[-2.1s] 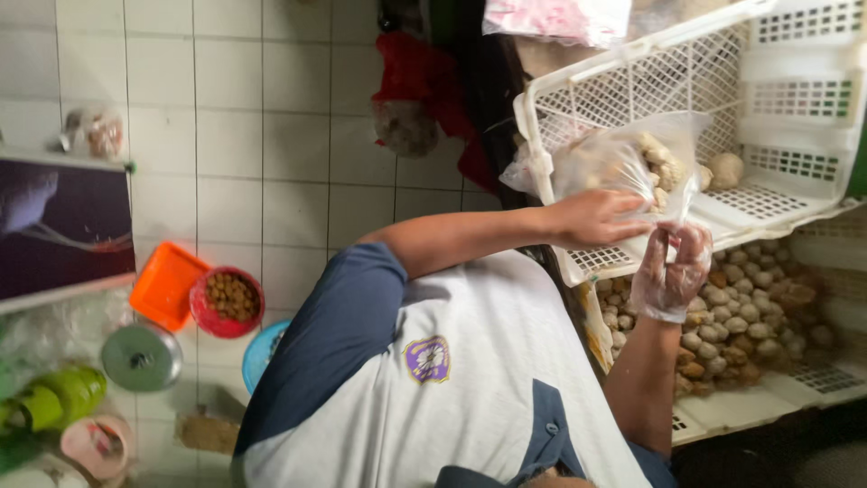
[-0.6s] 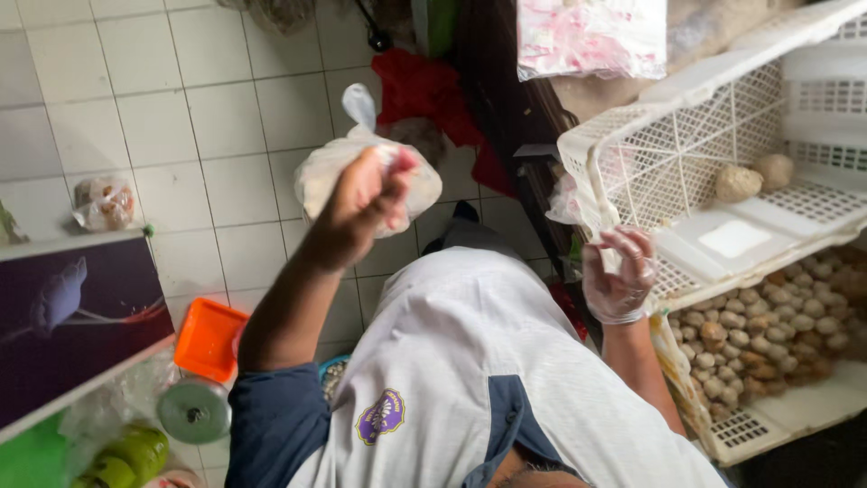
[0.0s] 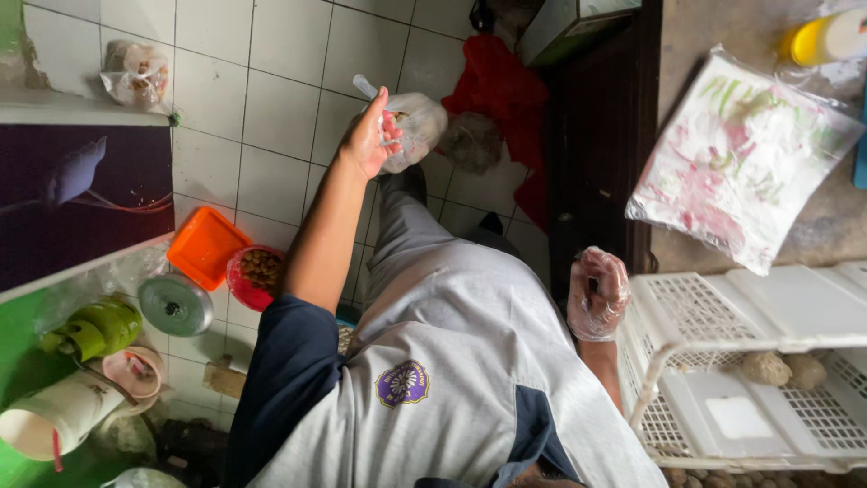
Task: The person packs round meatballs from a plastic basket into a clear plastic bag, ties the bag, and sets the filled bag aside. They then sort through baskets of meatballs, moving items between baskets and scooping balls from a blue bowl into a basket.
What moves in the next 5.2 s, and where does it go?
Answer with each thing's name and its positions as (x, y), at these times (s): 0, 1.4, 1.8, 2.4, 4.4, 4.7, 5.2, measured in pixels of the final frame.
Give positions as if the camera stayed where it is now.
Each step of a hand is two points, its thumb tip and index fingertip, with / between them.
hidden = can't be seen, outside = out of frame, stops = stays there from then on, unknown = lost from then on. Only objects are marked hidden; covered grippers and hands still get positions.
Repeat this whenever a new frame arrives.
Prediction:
right hand: (580, 262)/(590, 253) (500, 241)/(510, 237) (505, 242)/(514, 236) (522, 333)/(532, 335) outside outside outside

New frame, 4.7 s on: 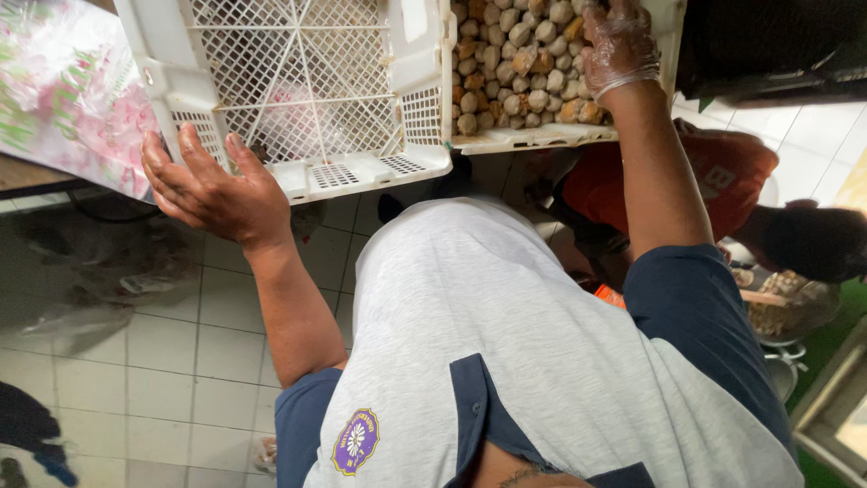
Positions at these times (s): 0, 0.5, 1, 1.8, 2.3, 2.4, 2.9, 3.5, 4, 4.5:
left hand: (232, 140)/(187, 126) (443, 183)/(441, 126) (429, 175)/(444, 136) (328, 160)/(314, 136) (290, 146)/(264, 129) (290, 149)/(266, 133) (291, 149)/(273, 136) (308, 149)/(286, 134) (301, 148)/(277, 133) (299, 152)/(275, 138)
right hand: (588, 43)/outside (482, 200)/(498, 187) (511, 275)/(532, 271) (560, 192)/(585, 181) (525, 31)/(542, 2) (522, 46)/(536, 20) (589, 77)/(592, 50) (580, 81)/(591, 59) (519, 96)/(503, 80) (519, 103)/(495, 99)

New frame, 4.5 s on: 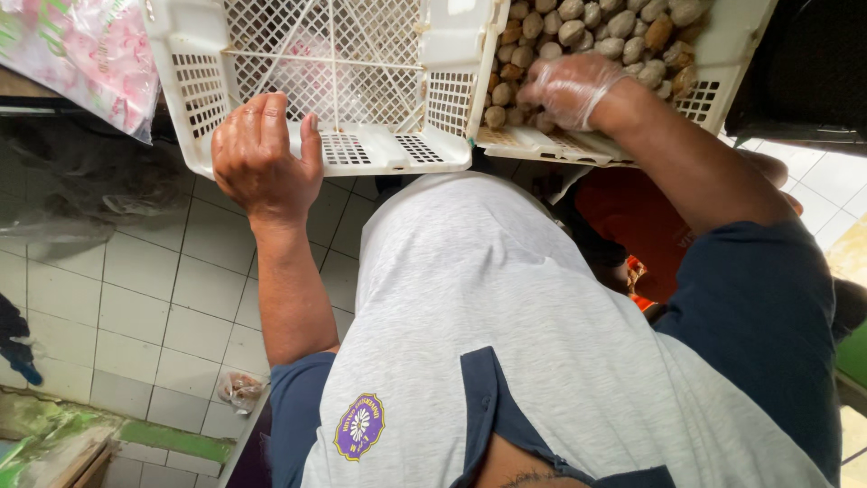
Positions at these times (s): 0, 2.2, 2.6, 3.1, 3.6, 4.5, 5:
handful of brown fried meatballs: hidden outside outside (421, 5) (415, 8) (415, 8) (406, 24)
right hand: (554, 101)/(528, 91) outside outside outside outside (447, 31)/(436, 2) outside

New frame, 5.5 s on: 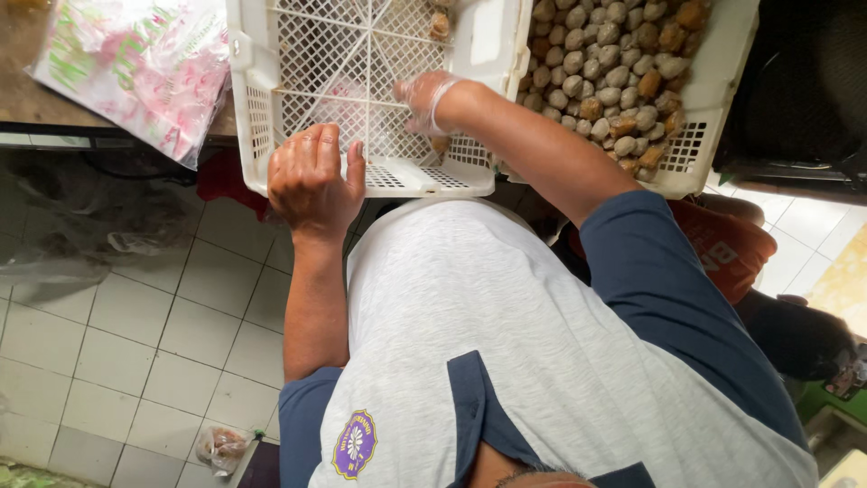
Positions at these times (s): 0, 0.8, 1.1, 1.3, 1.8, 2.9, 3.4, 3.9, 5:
handful of brown fried meatballs: (436, 133) (434, 140) (434, 140) (434, 140) (430, 147) hidden (442, 144) outside hidden
left hand: (356, 142)/(333, 125) (353, 145)/(332, 127) (353, 142)/(332, 125) (354, 141)/(334, 124) (354, 145)/(334, 127) (349, 140)/(326, 125) (347, 142)/(327, 127) (352, 142)/(329, 127) (364, 195)/(356, 163)
right hand: (411, 129)/(402, 93) (430, 78)/(420, 45) (428, 43)/(426, 29) (447, 67)/(419, 39) (448, 166)/(406, 140) (452, 155)/(441, 158) (451, 175)/(439, 178) (624, 12)/outside (419, 388)/(434, 385)

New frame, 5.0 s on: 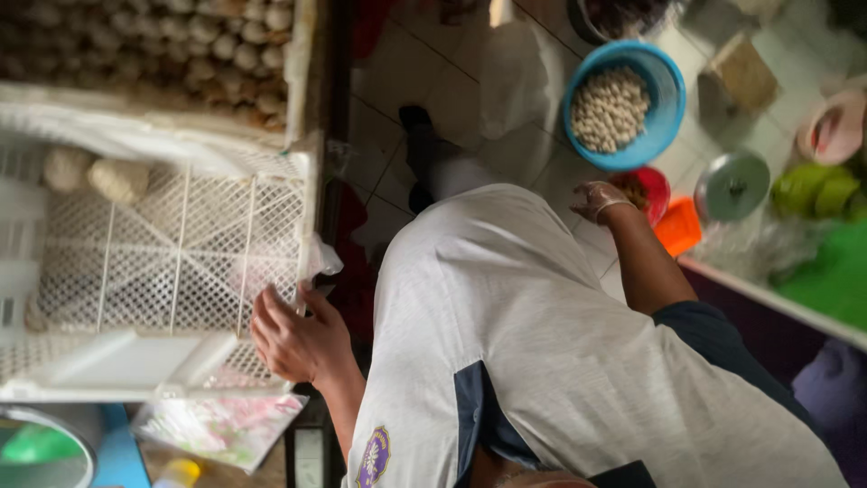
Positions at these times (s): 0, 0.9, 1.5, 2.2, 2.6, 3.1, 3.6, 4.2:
blue plastic colander bowl: (625, 104) (625, 104) (625, 104) (635, 121) (651, 124) (618, 86) (439, 33) outside
pile of small pale meatballs: (610, 108) (610, 108) (610, 108) (619, 121) (632, 124) (601, 87) (393, 72) (193, 160)
left hand: (298, 283)/(268, 287) (479, 239)/(466, 216) (624, 161)/(602, 144) (669, 51)/(639, 62) (645, 42)/(646, 66) (558, 106)/(557, 111) (316, 278)/(271, 258) (311, 230)/(303, 209)
right hand: (564, 208)/(570, 188) (636, 256)/(638, 253) (680, 223)/(673, 226) (685, 128)/(688, 133) (716, 136)/(717, 143) (744, 89)/(747, 99) outside (304, 30)/outside

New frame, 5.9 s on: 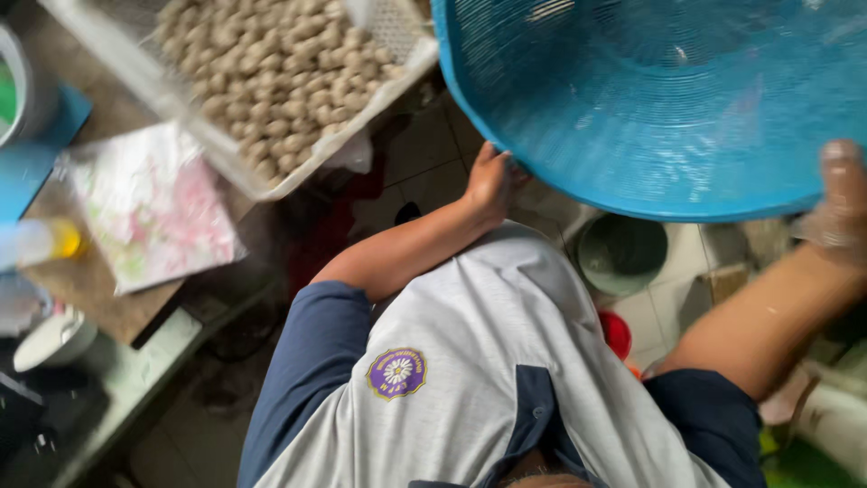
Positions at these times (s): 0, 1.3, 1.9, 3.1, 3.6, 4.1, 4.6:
blue plastic colander bowl: (664, 88) (646, 260) (646, 260) hidden hidden hidden hidden
left hand: (514, 147)/(521, 136) (404, 130)/(401, 122) (229, 139)/(176, 105) (268, 169)/(227, 163) (274, 164)/(237, 158) (271, 158)/(237, 157) (269, 158)/(238, 156)
right hand: (814, 153)/outside (639, 319)/(649, 318) (609, 263)/(615, 253) unknown

